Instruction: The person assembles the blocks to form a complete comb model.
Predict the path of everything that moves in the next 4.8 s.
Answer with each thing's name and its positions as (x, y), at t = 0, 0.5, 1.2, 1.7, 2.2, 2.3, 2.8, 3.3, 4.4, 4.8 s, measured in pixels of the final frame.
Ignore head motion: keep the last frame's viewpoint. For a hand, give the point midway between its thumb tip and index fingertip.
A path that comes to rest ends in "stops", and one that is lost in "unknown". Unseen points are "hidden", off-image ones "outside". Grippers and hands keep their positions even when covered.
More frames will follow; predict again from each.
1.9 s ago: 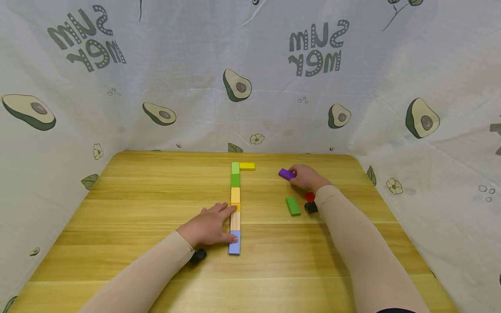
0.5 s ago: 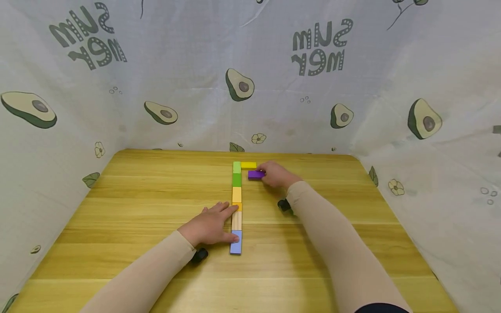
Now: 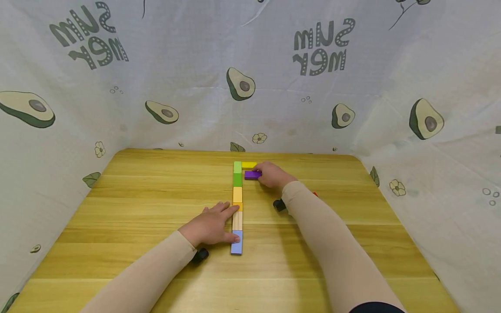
right hand: (265, 175) (263, 175) (262, 176) (262, 176) (262, 176) (262, 176) (262, 177) (278, 167) (324, 201) (326, 204)

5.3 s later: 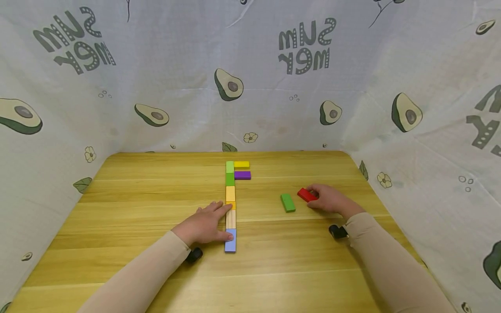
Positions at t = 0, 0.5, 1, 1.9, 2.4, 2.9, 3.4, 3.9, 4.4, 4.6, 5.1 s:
red block: (307, 196) (307, 196) (307, 196) (280, 181) (261, 181) (250, 185) (245, 186) stops
right hand: (317, 200) (316, 200) (316, 200) (289, 183) (269, 183) (259, 187) (254, 188) stops

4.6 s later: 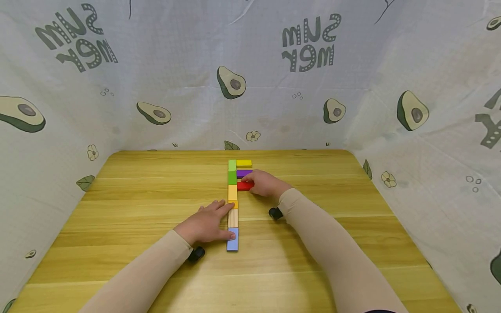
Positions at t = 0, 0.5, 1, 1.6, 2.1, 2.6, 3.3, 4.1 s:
right hand: (254, 188) (255, 187) (276, 183) (302, 195) (304, 201) (302, 203) (299, 202) (297, 201)

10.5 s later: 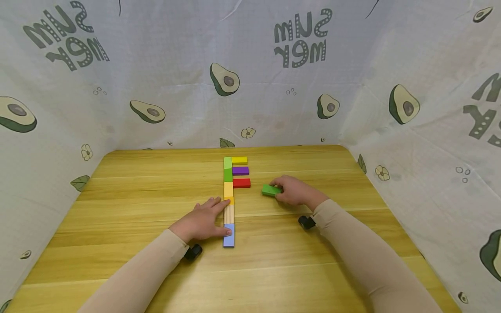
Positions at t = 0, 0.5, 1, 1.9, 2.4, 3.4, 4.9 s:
green block: (272, 191) (271, 192) (271, 192) (270, 192) (270, 193) (270, 193) (253, 194)
right hand: (282, 192) (282, 193) (282, 193) (281, 194) (281, 194) (281, 195) (264, 194)

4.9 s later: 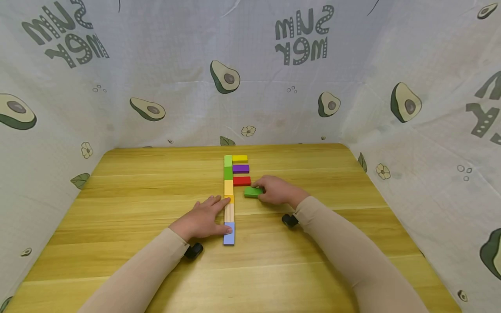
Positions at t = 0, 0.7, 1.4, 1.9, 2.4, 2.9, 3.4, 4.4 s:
green block: (254, 192) (243, 195) stops
right hand: (264, 193) (253, 196) (254, 196) (256, 196) stops

